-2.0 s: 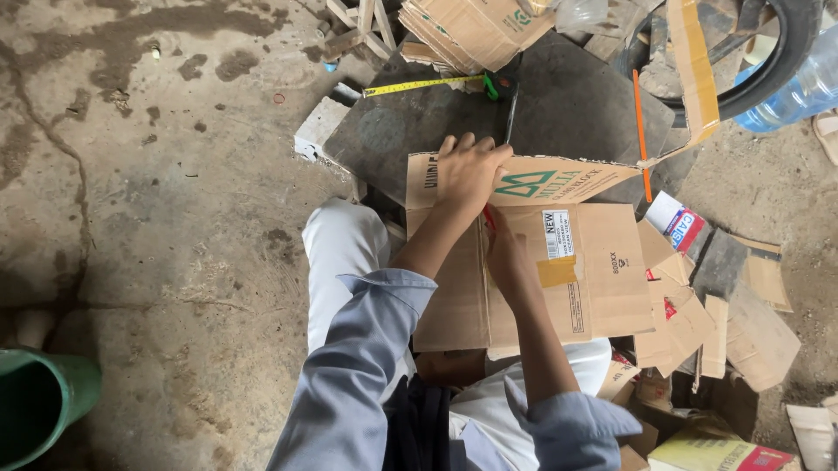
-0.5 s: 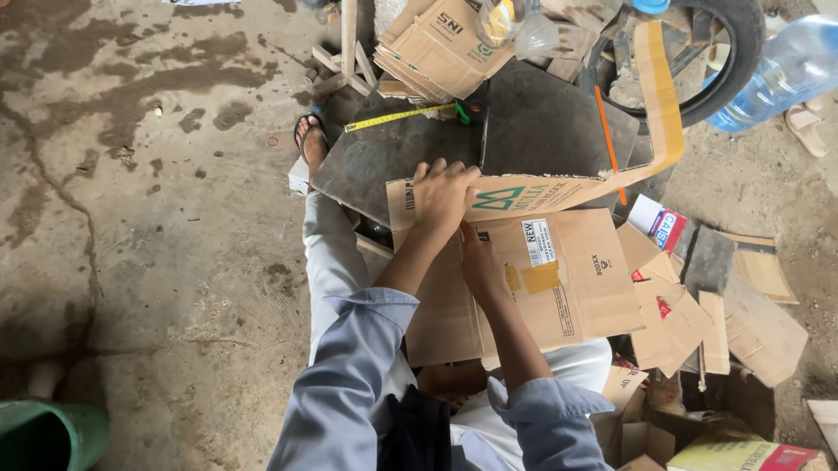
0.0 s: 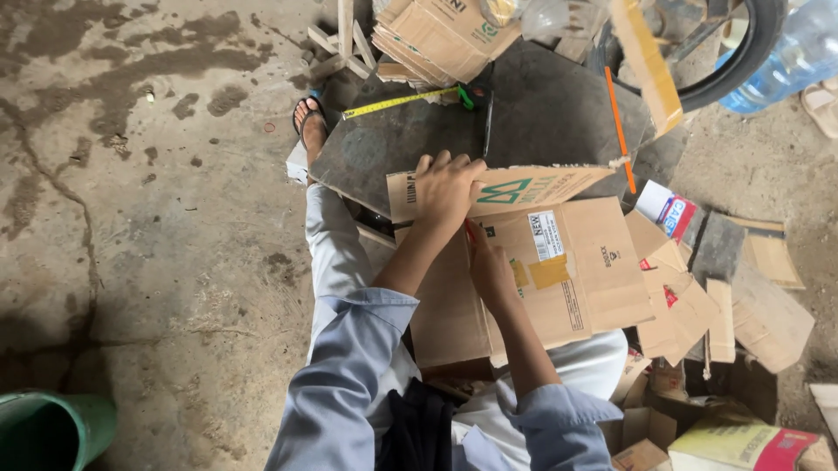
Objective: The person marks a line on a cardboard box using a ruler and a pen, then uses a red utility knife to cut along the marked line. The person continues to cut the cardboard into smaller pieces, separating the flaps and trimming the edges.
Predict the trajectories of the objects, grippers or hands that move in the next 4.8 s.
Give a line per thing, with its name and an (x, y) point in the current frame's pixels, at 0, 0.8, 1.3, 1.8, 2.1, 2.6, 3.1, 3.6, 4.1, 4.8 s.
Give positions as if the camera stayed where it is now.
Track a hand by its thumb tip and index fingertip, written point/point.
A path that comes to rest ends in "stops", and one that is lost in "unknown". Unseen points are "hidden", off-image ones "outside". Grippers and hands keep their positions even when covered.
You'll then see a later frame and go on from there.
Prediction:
red utility knife: (469, 232) (497, 264) (590, 315) (593, 332) (535, 302) (576, 290) (610, 245) (606, 243) (605, 230) (593, 230)
flattened cardboard box with green logo: (530, 255) (526, 257) (530, 245) (550, 241) (571, 226) (489, 263) (498, 259) stops
left hand: (478, 185)/(476, 179) (460, 151)/(461, 145) (517, 128)/(509, 104) (592, 112)/(578, 111) (642, 127)/(661, 120) (567, 190)/(559, 183) (572, 196)/(579, 179) (572, 197)/(577, 191) (561, 200)/(565, 191) (560, 200)/(565, 193)
right hand: (474, 244)/(466, 220) (493, 288)/(500, 265) (581, 332)/(584, 324) (566, 336)/(559, 334) (531, 325)/(526, 313) (568, 304)/(575, 289) (600, 266)/(615, 228) (599, 263)/(611, 226) (596, 259)/(606, 223) (586, 260)/(596, 227)

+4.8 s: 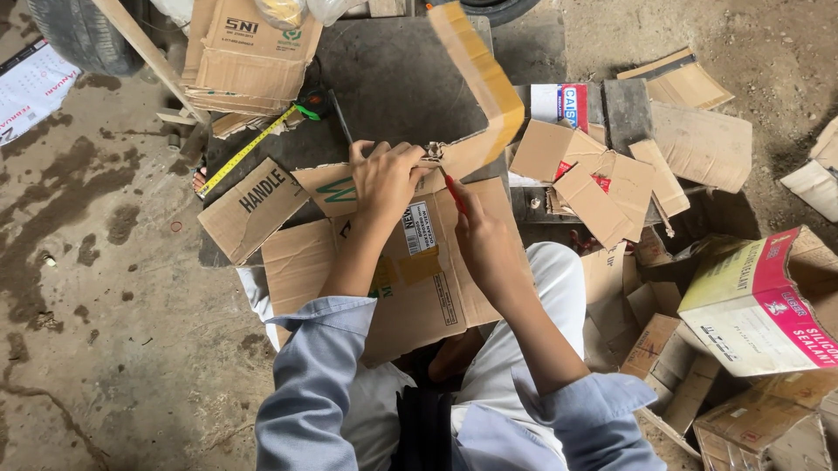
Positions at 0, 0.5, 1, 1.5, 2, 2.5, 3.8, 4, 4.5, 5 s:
red utility knife: (453, 191) (456, 194) (452, 190) (448, 191) (443, 192) (438, 196) (439, 189) stops
left hand: (422, 172)/(421, 164) (423, 170)/(420, 161) (423, 168)/(420, 159) (421, 168)/(419, 162) (416, 165)/(414, 159) (408, 153)/(407, 164) (415, 159)/(413, 151) (411, 156)/(410, 149) (411, 165)/(412, 154) (412, 163)/(415, 150)
right hand: (462, 221)/(454, 186) (467, 217)/(453, 183) (464, 216)/(453, 187) (464, 223)/(450, 191) (456, 224)/(443, 191) (452, 218)/(434, 183) (450, 220)/(439, 187) (448, 219)/(439, 189) (445, 215)/(436, 188) (440, 209)/(430, 183)

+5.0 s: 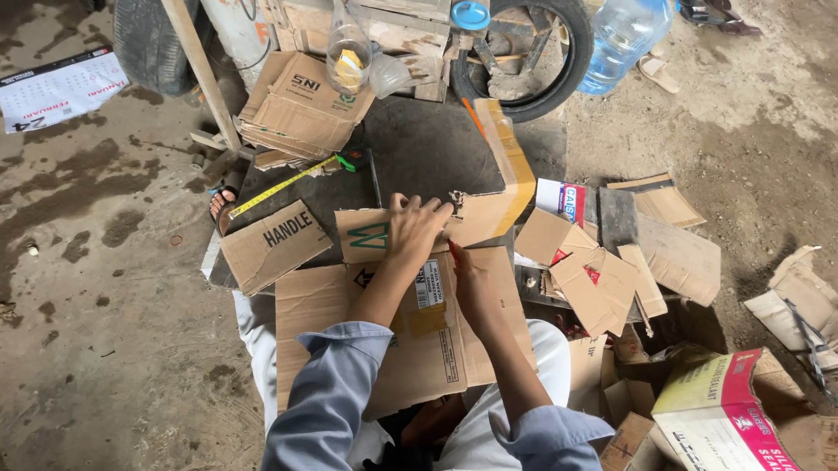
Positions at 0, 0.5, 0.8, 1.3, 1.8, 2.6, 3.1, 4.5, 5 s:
red utility knife: (454, 250) (452, 250) (458, 266) (451, 259) (449, 258) (453, 265) (532, 260) (502, 253) (470, 260)
flattened cardboard box with green logo: (406, 305) (407, 305) (407, 307) (408, 305) (409, 306) (406, 307) (424, 235) (379, 234) (402, 266)
cardboard flap with yellow taped strip: hidden hidden hidden (485, 189) (466, 146) stops
left hand: (439, 226)/(445, 215) (438, 228)/(445, 219) (440, 225)/(446, 214) (439, 225)/(446, 217) (443, 223)/(447, 220) (439, 232)/(444, 225) (414, 124)/(374, 64) (450, 151)/(455, 139) (439, 192)/(449, 175)
right hand: (456, 271)/(452, 246) (456, 274)/(449, 248) (462, 293)/(456, 263) (457, 281)/(449, 254) (456, 285)/(448, 255) (446, 275)/(447, 251) (530, 285)/(527, 267) (501, 276)/(508, 249) (468, 277)/(479, 253)

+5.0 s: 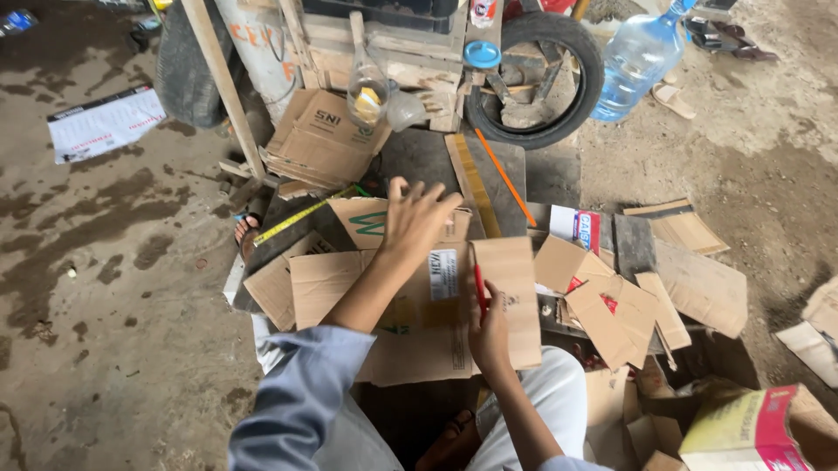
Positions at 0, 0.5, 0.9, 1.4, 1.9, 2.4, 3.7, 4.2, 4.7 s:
red utility knife: (479, 288) (546, 248) (508, 287) (514, 279) (488, 279) (478, 259) (472, 234) (467, 232) (457, 217)
flattened cardboard box with green logo: (412, 294) (408, 258) (408, 229) (384, 269) (386, 255) (381, 253) (379, 251) (376, 244) (376, 241)
left hand: (449, 223)/(458, 207) (462, 164)/(515, 132) (450, 209)/(499, 138) (445, 270)/(463, 244) (450, 246)/(459, 210) (447, 243)/(457, 209) (440, 235)/(444, 192) (438, 232)/(442, 190) (434, 228)/(440, 183)
right hand: (478, 305)/(488, 281) (517, 255)/(539, 241) (483, 289)/(503, 287) (497, 301)/(513, 283) (490, 306)/(490, 271) (489, 297)/(486, 256) (491, 240)/(480, 236) (500, 238)/(479, 248) (487, 231)/(471, 240)

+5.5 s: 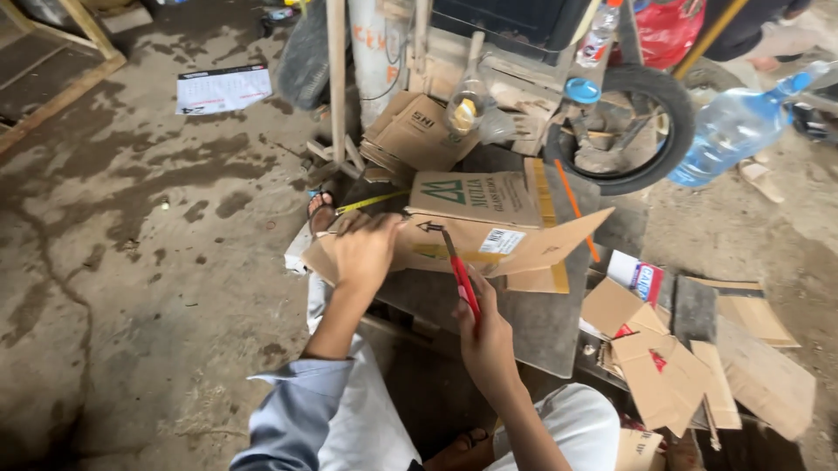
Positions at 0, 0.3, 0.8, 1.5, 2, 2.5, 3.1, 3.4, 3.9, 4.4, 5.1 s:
red utility knife: (462, 277) (431, 257) (416, 229) (495, 215) (626, 251) (579, 232) (599, 288) (618, 288) (609, 282) (587, 279) (558, 268)
flattened cardboard box with green logo: (465, 233) (468, 237) (467, 234) (459, 229) (457, 258) (488, 297) (483, 301) (484, 296) (494, 262) (483, 246) (471, 289)
left hand: (402, 228)/(399, 226) (404, 225)/(398, 224) (399, 227)/(398, 225) (413, 203)/(407, 204) (545, 237)/(535, 247) (553, 262)/(544, 261) (554, 322)/(569, 267) (528, 404)/(513, 399) (547, 291)/(586, 247) (555, 275)/(578, 263) (527, 290)/(520, 289)
right hand: (466, 305)/(470, 269) (438, 286)/(432, 249) (424, 267)/(421, 231) (483, 235)/(499, 211) (582, 259)/(598, 259) (561, 260)/(573, 245) (579, 289)/(589, 285) (593, 291)/(602, 282) (578, 272)/(601, 283) (562, 274)/(583, 282) (539, 267)/(554, 271)

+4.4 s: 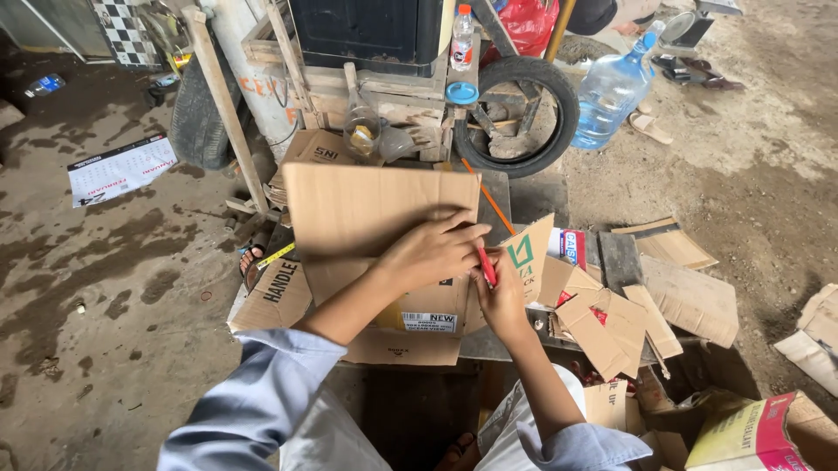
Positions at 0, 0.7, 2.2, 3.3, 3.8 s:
red utility knife: (486, 266) (461, 262) (477, 298) (473, 312) (456, 294)
flattened cardboard box with green logo: (386, 262) (388, 305) (379, 303) (371, 312) (371, 306)
left hand: (460, 269)/(475, 252) (440, 291)/(434, 291) (430, 286)/(438, 281) (448, 305)/(431, 261) (440, 298)/(430, 266)
right hand: (464, 267)/(482, 269) (445, 266)/(459, 266) (452, 312)/(464, 304) (449, 321)/(450, 315) (459, 311)/(459, 307)

